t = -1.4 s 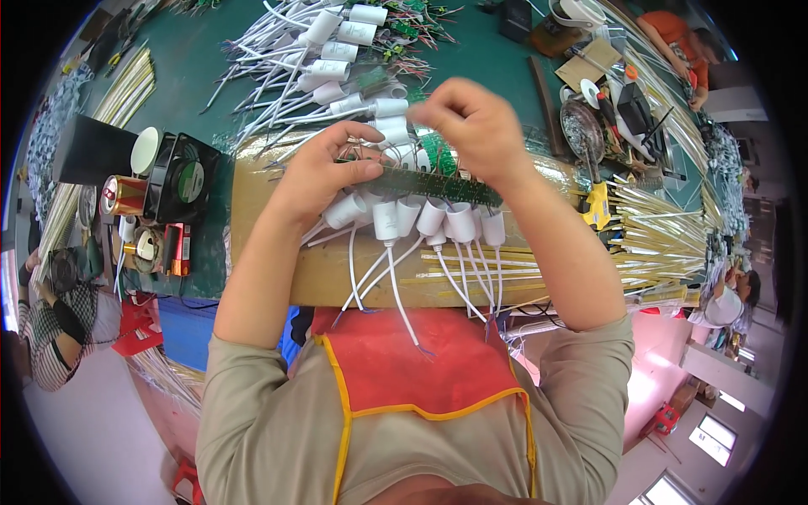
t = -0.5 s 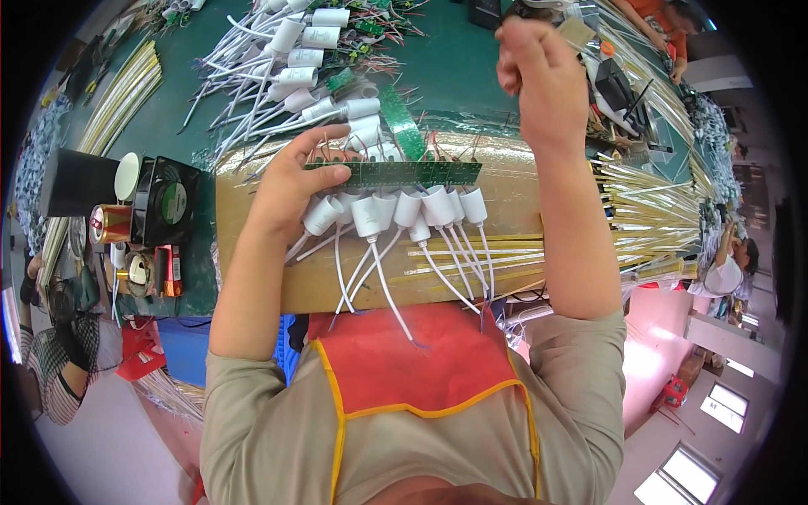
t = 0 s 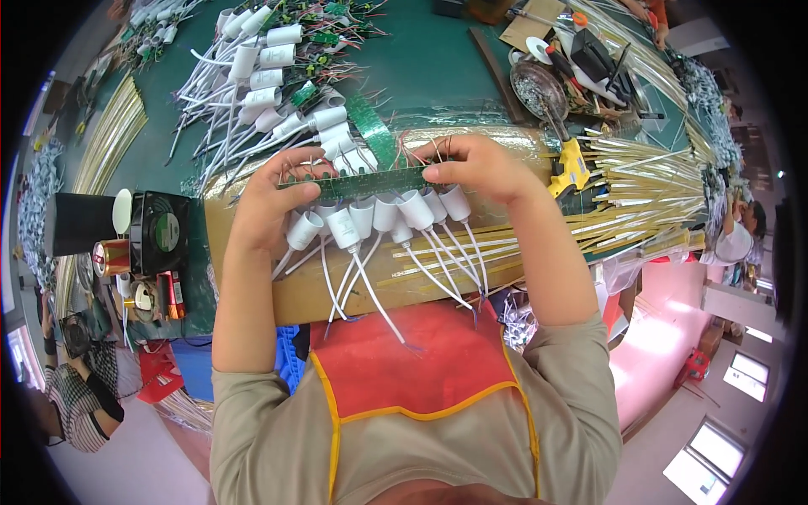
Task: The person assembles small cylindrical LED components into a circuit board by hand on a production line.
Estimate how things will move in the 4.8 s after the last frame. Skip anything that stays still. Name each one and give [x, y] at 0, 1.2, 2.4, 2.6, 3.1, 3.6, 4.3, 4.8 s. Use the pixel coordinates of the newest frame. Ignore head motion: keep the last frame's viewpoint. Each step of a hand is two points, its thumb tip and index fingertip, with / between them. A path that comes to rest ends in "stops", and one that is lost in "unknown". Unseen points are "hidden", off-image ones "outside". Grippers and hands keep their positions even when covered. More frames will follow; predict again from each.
green circuit board strip with white caps: [361, 187] [361, 180] [380, 185] [378, 177] [397, 170] [427, 154] [427, 154] [395, 164]
small circuit board pieces with white caps: hidden hidden hidden hidden [310, 191] [320, 188] [315, 196] [122, 13]
left hand: [318, 192]/[319, 153] [319, 187]/[320, 155] [328, 220]/[329, 210] [336, 196]/[331, 185] [324, 199]/[329, 181] [334, 191]/[338, 180] [346, 198]/[342, 182] outside
right hand: [426, 172]/[413, 165] [398, 160]/[397, 155] [429, 166]/[428, 147] [430, 165]/[431, 144] [420, 157]/[415, 145] [356, 194]/[362, 149] [347, 176]/[334, 160] [433, 151]/[449, 138]

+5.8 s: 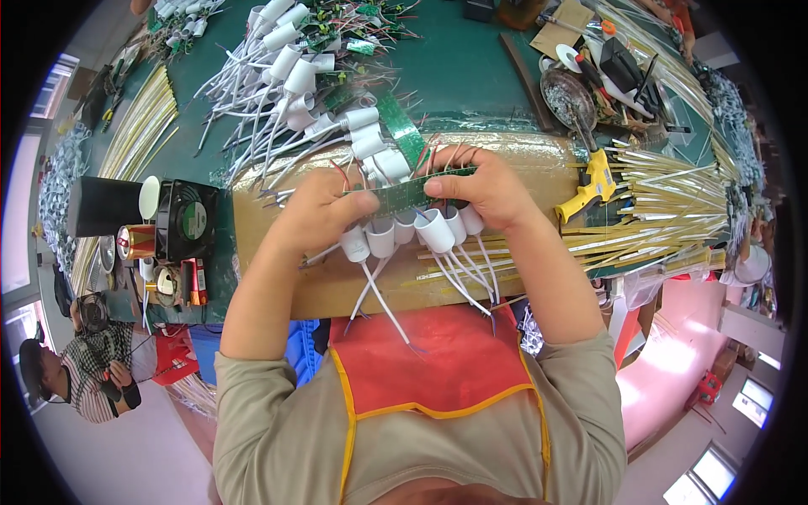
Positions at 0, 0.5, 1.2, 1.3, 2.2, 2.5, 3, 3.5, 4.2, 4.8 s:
green circuit board strip with white caps: [407, 194] [416, 165] [416, 165] [416, 165] [423, 170] [420, 188] [416, 199] [406, 190] [390, 199] [377, 194]
small circuit board pieces with white caps: hidden [361, 181] [372, 185] [309, 154] hidden hidden hidden hidden hidden hidden
left hand: [377, 196]/[371, 201] [368, 181]/[375, 187] [391, 190]/[390, 190] [336, 154]/[334, 151] [387, 170]/[370, 168] [401, 199]/[405, 207] [412, 217]/[414, 202] [408, 204]/[401, 189] [408, 213]/[401, 187] [397, 203]/[389, 188]
right hand: [428, 192]/[424, 171] [450, 145]/[484, 105] [402, 175]/[392, 161] [438, 151]/[418, 146] [429, 173]/[435, 160] [422, 201]/[419, 182] [422, 202]/[424, 186] [428, 196]/[433, 184] [421, 199]/[422, 187] [406, 194]/[422, 188]

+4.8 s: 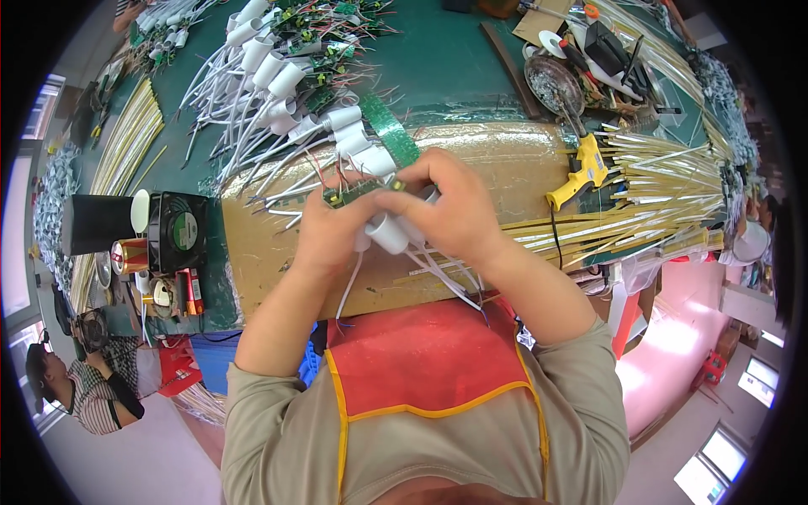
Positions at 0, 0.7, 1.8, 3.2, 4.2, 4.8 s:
green circuit board strip with white caps: [361, 193] [86, 143] hidden hidden hidden hidden
green circuit board strip with white caps: [394, 135] [404, 149] [429, 134] [387, 209] [395, 236] [377, 233]
left hand: [383, 201]/[375, 186] [77, 138]/[93, 100] [343, 122]/[317, 81] [320, 221]/[296, 196] [367, 250]/[361, 225] [353, 244]/[344, 223]
right hand: [391, 191]/[407, 184] [439, 158]/[449, 146] [465, 177]/[475, 161] [467, 218]/[466, 205] [441, 213]/[435, 201] [431, 218]/[421, 210]

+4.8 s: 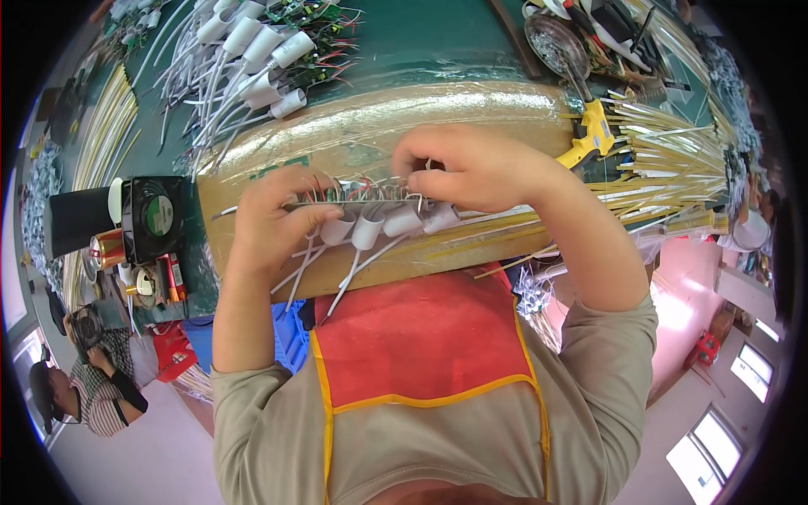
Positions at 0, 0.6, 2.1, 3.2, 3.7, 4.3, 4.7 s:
green circuit board strip with white caps: [360, 202] [347, 205] [393, 189] [396, 180] [364, 181] [382, 174] [375, 183]
left hand: [334, 215]/[324, 192] [339, 212]/[328, 187] [335, 193]/[335, 174] [335, 188]/[337, 168] [332, 182]/[333, 165] [315, 145]/[334, 154] [337, 207]/[345, 175]
right hand: [421, 185]/[410, 176] [384, 204]/[383, 181] [486, 199]/[457, 152] [454, 112]/[445, 74] [390, 153]/[386, 145] [457, 171]/[461, 149] [428, 167]/[418, 154]

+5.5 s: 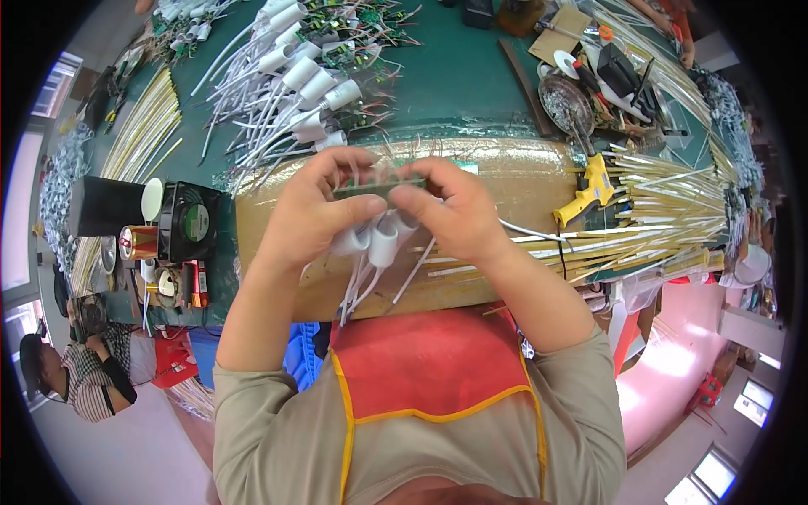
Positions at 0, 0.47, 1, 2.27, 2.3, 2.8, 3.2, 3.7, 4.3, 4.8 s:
green circuit board strip with white caps: [462, 169] [462, 169] [462, 169] [443, 165] [442, 165] [434, 160] [512, 173] [453, 194] [434, 164] [430, 188]
small circuit board pieces with white caps: [376, 189] [391, 201] [383, 208] [187, 180] [163, 182] [367, 133] [378, 140] [368, 133] stops
left hand: [375, 204]/[369, 162] [369, 205]/[375, 203] [376, 219]/[381, 207] [213, 167]/[201, 147] [172, 161]/[158, 147] [390, 147]/[367, 108] [381, 153]/[367, 119] [400, 194]/[408, 196] [397, 178]/[391, 172] [410, 204]/[408, 176]
right hand: [395, 201]/[396, 178] [386, 196]/[390, 186] [377, 186]/[375, 196] [465, 158]/[479, 151] [478, 157]/[496, 151] [459, 172]/[471, 164] [552, 196]/[546, 169] [454, 209]/[440, 175] [433, 178]/[431, 152] [431, 195]/[423, 169]

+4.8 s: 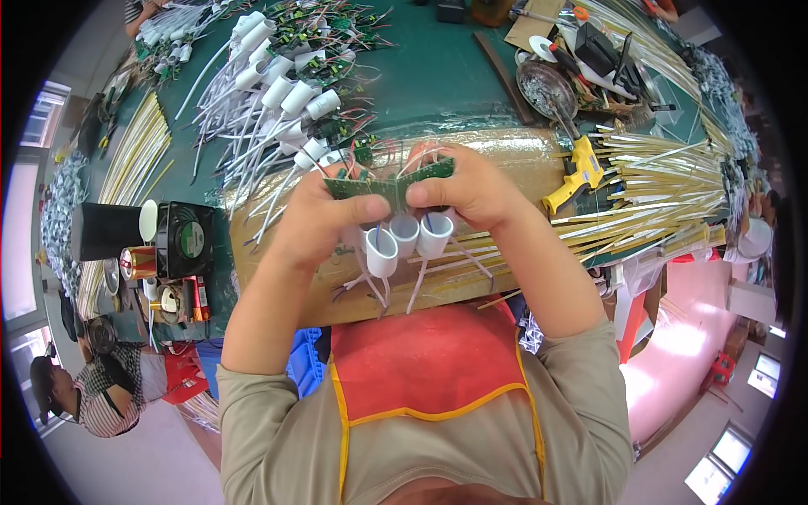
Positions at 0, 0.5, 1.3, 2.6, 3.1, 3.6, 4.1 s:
green circuit board strip with white caps: [393, 187] [380, 181] [371, 187] [292, 69] [258, 90] [277, 81] [284, 83]
left hand: [385, 205]/[384, 178] [388, 191]/[380, 166] [390, 204]/[384, 166] [292, 76]/[273, 42] [276, 92]/[251, 76] [270, 95]/[270, 73] [272, 88]/[273, 67]
right hand: [405, 194]/[398, 170] [397, 192]/[410, 165] [394, 190]/[397, 184] [310, 62]/[322, 44] [318, 81]/[323, 47] [282, 90]/[292, 82] [282, 92]/[303, 90]

